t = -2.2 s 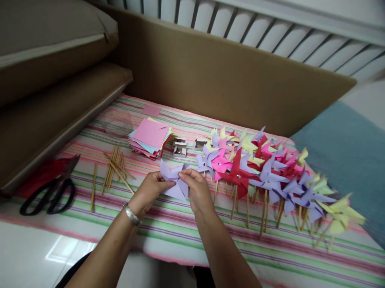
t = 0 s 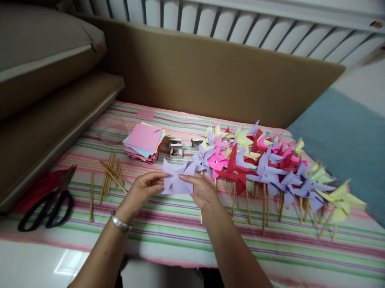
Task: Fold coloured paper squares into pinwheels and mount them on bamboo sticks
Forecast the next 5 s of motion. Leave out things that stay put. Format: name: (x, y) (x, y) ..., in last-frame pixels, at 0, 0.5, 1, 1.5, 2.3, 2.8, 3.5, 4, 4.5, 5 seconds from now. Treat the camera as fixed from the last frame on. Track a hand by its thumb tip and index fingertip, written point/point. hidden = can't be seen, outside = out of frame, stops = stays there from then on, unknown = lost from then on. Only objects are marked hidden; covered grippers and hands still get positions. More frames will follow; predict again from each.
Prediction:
purple paper pinwheel: (179, 177) (174, 181) (174, 182) (173, 182) (171, 180) (151, 173) (153, 174) (164, 175) stops
left hand: (167, 186)/(169, 176) (172, 183)/(170, 183) (172, 182)/(171, 183) (171, 181)/(169, 176) (171, 180)/(171, 179) (151, 172)/(151, 169) (154, 173)/(153, 170) (166, 181)/(166, 179) stops

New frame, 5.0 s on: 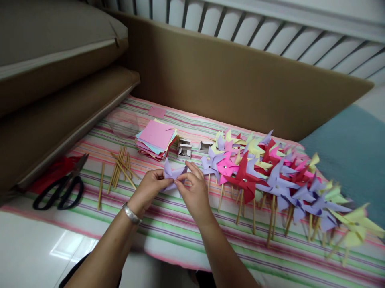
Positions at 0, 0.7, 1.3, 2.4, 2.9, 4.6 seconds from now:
purple paper pinwheel: (174, 174) (183, 195) (179, 179) (168, 175) (173, 177) (157, 183)
left hand: (176, 180)/(175, 180) (180, 195)/(181, 193) (182, 179)/(182, 177) (169, 176)/(169, 174) (176, 179)/(175, 178) (157, 186)/(156, 186)
right hand: (178, 180)/(178, 179) (185, 194)/(176, 178) (181, 178)/(185, 167) (174, 183)/(171, 183) (178, 180)/(176, 182) unknown

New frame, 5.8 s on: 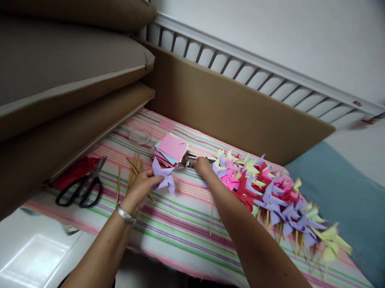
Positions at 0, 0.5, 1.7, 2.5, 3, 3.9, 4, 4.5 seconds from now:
purple paper pinwheel: (165, 175) (164, 176) (170, 175) (193, 183) (192, 183) (193, 184) (193, 185) (196, 189)
small metal pin: hidden hidden (187, 190) (196, 187) (194, 187) (195, 187) (195, 188) hidden
left hand: (166, 178)/(165, 174) (165, 176)/(164, 173) (173, 176)/(171, 174) (198, 185)/(197, 182) (198, 186)/(197, 183) (198, 187)/(197, 185) (199, 188)/(198, 185) (202, 190)/(199, 187)
right hand: (191, 163)/(194, 163) (191, 162)/(193, 163) (189, 193)/(186, 193) (196, 189)/(195, 188) (195, 189)/(195, 188) (196, 189)/(196, 188) (197, 189)/(197, 188) (199, 190)/(200, 190)

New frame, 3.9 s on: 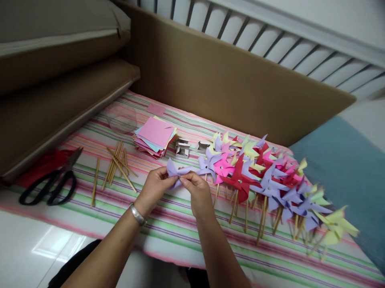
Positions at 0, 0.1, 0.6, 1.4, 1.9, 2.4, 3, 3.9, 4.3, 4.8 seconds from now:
purple paper pinwheel: (177, 174) (176, 175) (178, 179) (173, 178) (154, 193) (138, 172) (184, 189) (194, 192) (190, 189) (190, 189)
bamboo stick: hidden hidden hidden hidden hidden hidden (198, 173) (193, 177) (186, 177) (186, 177)
left hand: (181, 177)/(181, 174) (182, 178)/(181, 175) (183, 180)/(183, 177) (179, 178)/(178, 174) (154, 194)/(160, 185) (140, 173)/(143, 168) (184, 189)/(184, 187) (187, 187)/(193, 187) (183, 185)/(186, 185) (183, 183)/(184, 184)
right hand: (180, 179)/(180, 178) (181, 179)/(182, 178) (182, 180)/(184, 179) (183, 180)/(187, 175) (157, 181)/(164, 183) unknown

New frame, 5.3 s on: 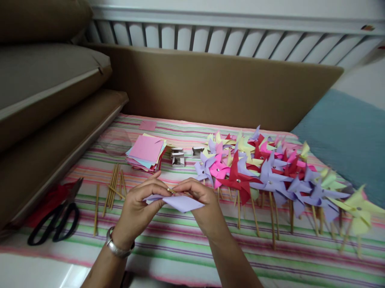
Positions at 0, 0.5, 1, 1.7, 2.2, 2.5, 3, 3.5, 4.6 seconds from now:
purple paper pinwheel: (177, 202) (176, 202) (174, 200) (173, 198) (163, 193) (168, 207) (184, 248) hidden hidden
bamboo stick: (171, 191) (170, 192) (169, 191) (168, 190) (172, 196) (175, 199) (218, 271) hidden hidden
right hand: (175, 193)/(173, 192) (175, 196)/(172, 193) (175, 194)/(172, 193) (174, 195)/(171, 194) (172, 194)/(169, 185) (175, 206)/(170, 192) (220, 284)/(211, 272) unknown

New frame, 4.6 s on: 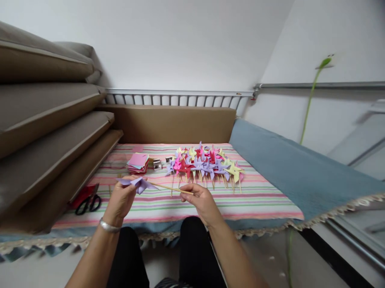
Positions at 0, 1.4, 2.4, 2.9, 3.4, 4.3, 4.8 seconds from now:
purple paper pinwheel: (137, 185) (157, 193) (171, 220) (172, 215) (171, 209) (169, 207) (169, 206)
bamboo stick: (170, 189) (182, 189) (182, 198) (175, 198) (169, 201) (166, 200) (166, 200)
left hand: (139, 183)/(136, 181) (155, 190)/(153, 190) (166, 213)/(168, 214) (166, 209)/(168, 210) (165, 205)/(167, 204) (162, 204)/(164, 204) (161, 204)/(163, 204)
right hand: (182, 193)/(181, 189) (176, 188)/(174, 185) (179, 194)/(170, 192) (176, 199)/(169, 195) (173, 198)/(166, 196) (171, 199)/(164, 197) (171, 201)/(163, 197)

